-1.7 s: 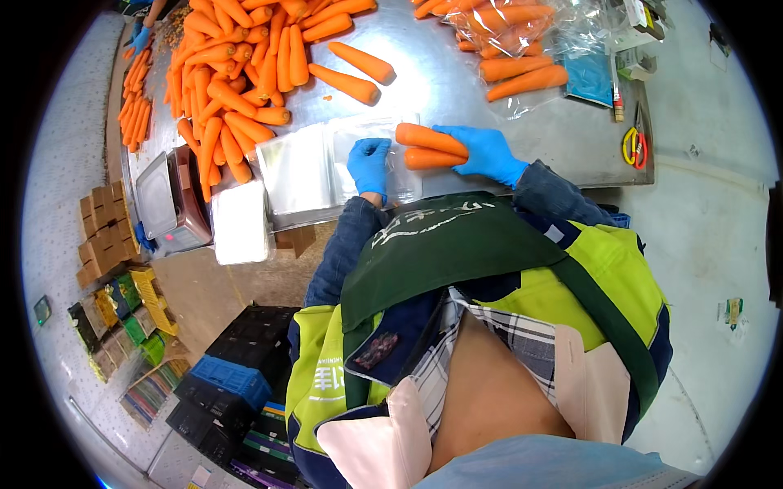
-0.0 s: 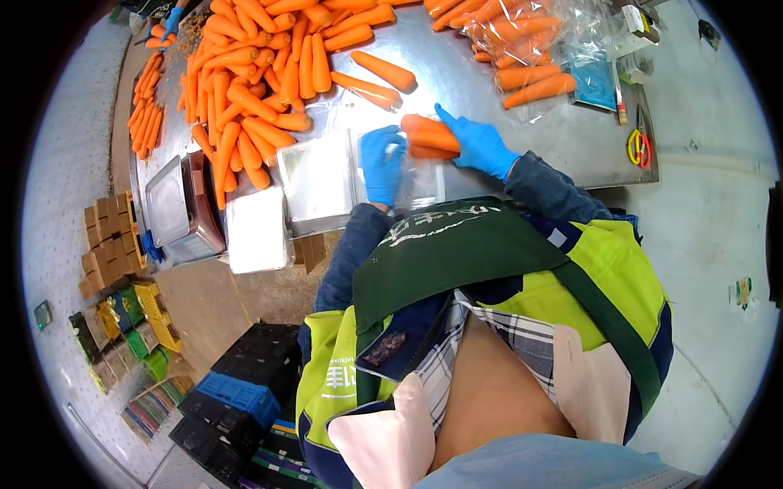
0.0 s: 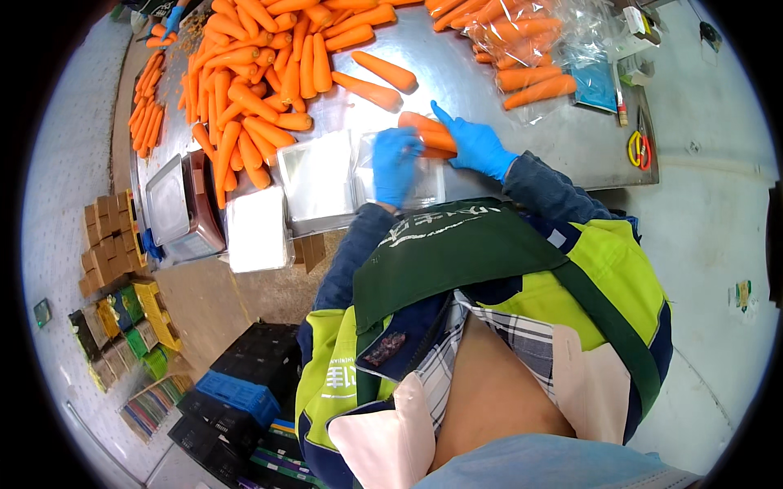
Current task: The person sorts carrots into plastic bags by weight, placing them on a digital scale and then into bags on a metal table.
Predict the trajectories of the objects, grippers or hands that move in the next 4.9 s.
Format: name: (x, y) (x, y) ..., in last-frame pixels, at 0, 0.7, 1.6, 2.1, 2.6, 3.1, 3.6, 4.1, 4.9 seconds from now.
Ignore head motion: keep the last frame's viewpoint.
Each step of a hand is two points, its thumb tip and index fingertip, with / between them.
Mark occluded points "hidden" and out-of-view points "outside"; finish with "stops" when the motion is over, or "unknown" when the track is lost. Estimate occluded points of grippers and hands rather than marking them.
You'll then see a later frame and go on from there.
bunch of carrots: (428, 136) (465, 154) (433, 22) (483, 9) stops
clear plastic bag: (389, 132) (460, 142) outside (497, 5) stops
single carrot: (369, 92) (369, 92) (369, 92) (369, 92) (360, 101) (332, 305) hidden hidden hidden
left hand: (414, 148)/(414, 142) (448, 186)/(443, 183) outside (365, 103)/(350, 104) (354, 101)/(364, 101) (312, 311)/(325, 301) (319, 264)/(325, 267) (368, 223)/(367, 216) (455, 199)/(456, 189)
right hand: (454, 157)/(434, 110) (459, 166)/(464, 143) outside (587, 53)/(579, 49) (481, 114)/(472, 107) (429, 148)/(420, 144) (487, 128)/(483, 118) (581, 43)/(593, 39) (578, 40)/(580, 43)

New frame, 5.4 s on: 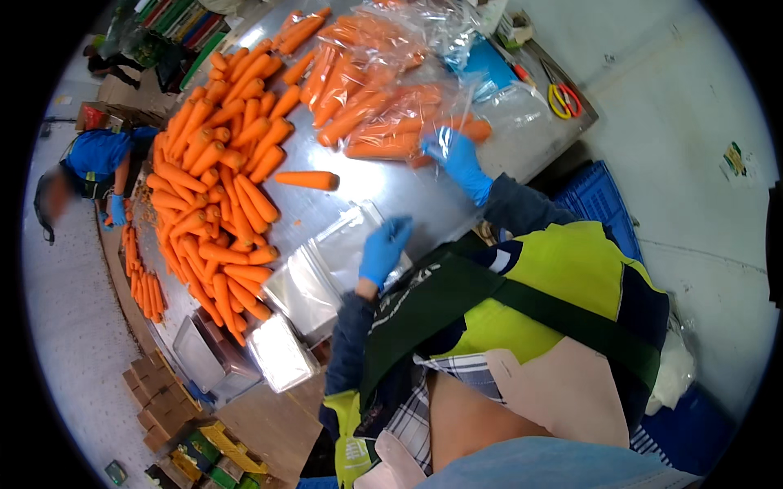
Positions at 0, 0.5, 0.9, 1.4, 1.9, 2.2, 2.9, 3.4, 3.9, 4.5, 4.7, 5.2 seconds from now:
clear bag of carrots: (389, 139) (395, 156) (390, 152) (384, 153) (378, 155) (375, 154) (375, 158) (377, 158) (381, 155) stops
left hand: (407, 230)/(407, 220) (469, 165)/(456, 154) (482, 173)/(461, 157) (457, 155)/(452, 157) (456, 156)/(453, 156) (426, 160)/(430, 157) (445, 177)/(450, 173) (447, 187)/(448, 180) (382, 180)/(381, 159) stops
right hand: (425, 146)/(428, 142) (504, 171)/(501, 160) (492, 158)/(485, 141) (480, 167)/(469, 158) (468, 153)/(465, 134) (462, 162)/(452, 154) (423, 150)/(412, 146) (431, 170)/(432, 153) (410, 181)/(420, 149) (406, 169)/(411, 145) (419, 150)/(414, 143) (410, 172)/(415, 150)

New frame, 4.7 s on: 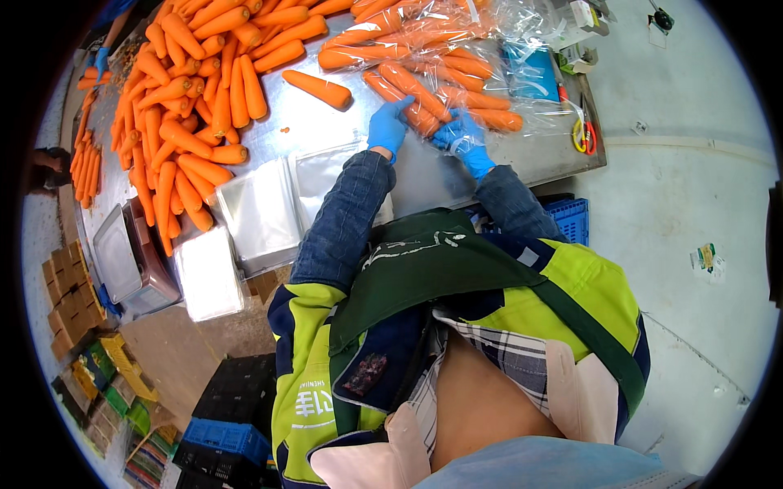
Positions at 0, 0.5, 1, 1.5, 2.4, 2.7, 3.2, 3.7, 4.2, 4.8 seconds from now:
clear bag of carrots: (410, 98) (407, 99) (408, 98) (409, 97) (362, 53) stops
pair of carrots: hidden hidden hidden hidden hidden hidden (187, 155) (195, 150) (223, 140) (129, 236)
left hand: (400, 119)/(412, 100) (399, 120)/(409, 101) (398, 119)/(410, 102) (398, 119)/(410, 99) (371, 155)/(377, 142) (199, 210)/(196, 201) (151, 170)/(138, 171) (198, 186)/(192, 170) (150, 145)/(136, 149) (202, 316)/(203, 291)
right hand: (449, 113)/(442, 104) (427, 128)/(439, 112) (424, 132)/(439, 109) (427, 128)/(441, 109) (458, 116)/(450, 104) (272, 158)/(271, 152) (189, 147)/(177, 154) (187, 149)/(191, 156) (211, 134)/(208, 133) (140, 249)/(131, 231)

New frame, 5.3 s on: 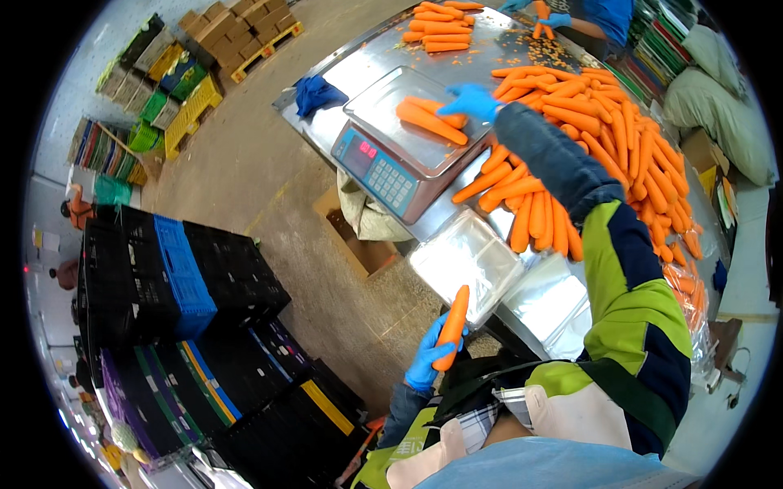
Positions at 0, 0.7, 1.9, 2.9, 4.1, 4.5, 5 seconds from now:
pair of carrots: (433, 119) (449, 130) (615, 373) (592, 360) (639, 293) (666, 272) (707, 310)
single carrot: (451, 328) (442, 312) hidden hidden hidden hidden hidden
clear plastic bag: (578, 343) (578, 343) (578, 343) (594, 317) (641, 308) (678, 286) (706, 326)
left hand: (454, 344)/(457, 316) (450, 328)/(436, 295) (559, 345)/(564, 328) (596, 365)/(601, 365) (651, 301)/(648, 311) (580, 365)/(597, 344) (579, 348)/(593, 326)
right hand: (440, 113)/(446, 89) (440, 134)/(435, 119) (614, 380)/(623, 358) (600, 368)/(610, 334) (682, 321)/(667, 323) (721, 290)/(714, 281) (725, 353)/(722, 349)

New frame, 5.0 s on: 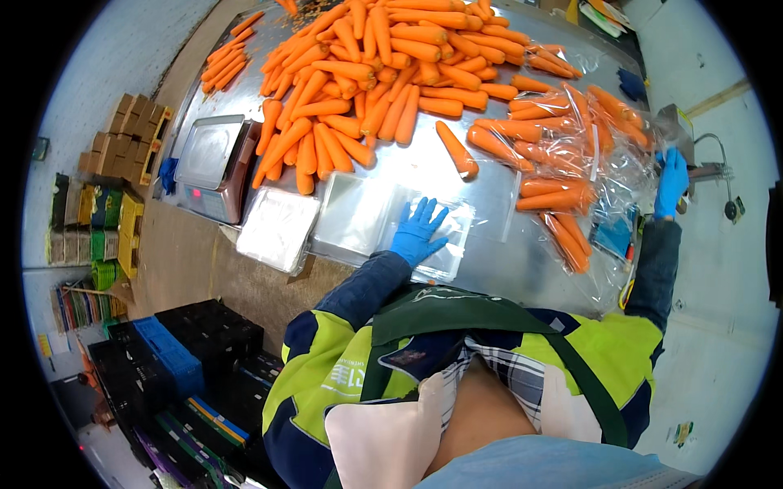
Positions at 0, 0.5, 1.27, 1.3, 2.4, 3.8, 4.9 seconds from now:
bunch of carrots: hidden hidden (445, 158) (451, 158) (477, 268) (523, 244) (500, 245)
clear plastic bag: (431, 235) (431, 235) (431, 235) (431, 235) (431, 235) (429, 225) (464, 203)
left hand: (445, 240)/(445, 210) (412, 220)/(410, 206) (373, 122)/(369, 106) (372, 121)/(368, 107) (484, 248)/(489, 246) (493, 236)/(480, 223) (494, 255)/(507, 251)
right hand: (671, 149)/(664, 148) (431, 134)/(432, 125) (432, 134)/(425, 123) (437, 136)/(432, 123) (492, 261)/(480, 252) (520, 260)/(541, 220) (501, 253)/(516, 206)

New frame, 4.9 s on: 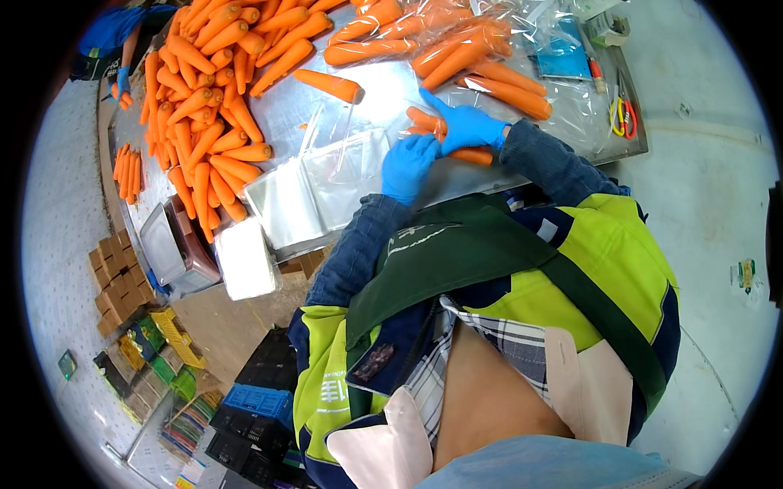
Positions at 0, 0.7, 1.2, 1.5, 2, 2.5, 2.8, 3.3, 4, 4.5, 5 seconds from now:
bunch of carrots: (448, 134) (421, 189) (317, 33) outside outside outside outside outside hidden hidden hidden
clear plastic bag: (369, 126) (408, 179) (319, 48) outside outside outside outside outside hidden hidden hidden
bunch of carrots: hidden hidden hidden hidden hidden outside (273, 5) (324, 56) (393, 126) (423, 145) (414, 143)
single carrot: hidden hidden hidden (272, 58) (272, 58) (286, 61) (275, 39) (261, 111) (377, 130) (420, 142) (411, 149)
left hand: (430, 158)/(439, 146) (398, 203)/(394, 200) (277, 79)/(306, 101) outside (464, 21)/(473, 31) (298, 79)/(291, 63) (307, 63)/(295, 56) (285, 93)/(291, 87) (406, 137)/(370, 122) (376, 170)/(365, 171) (385, 170)/(370, 168)
right hand: (440, 150)/(425, 92) (434, 193)/(420, 207) outside/(354, 26) unknown

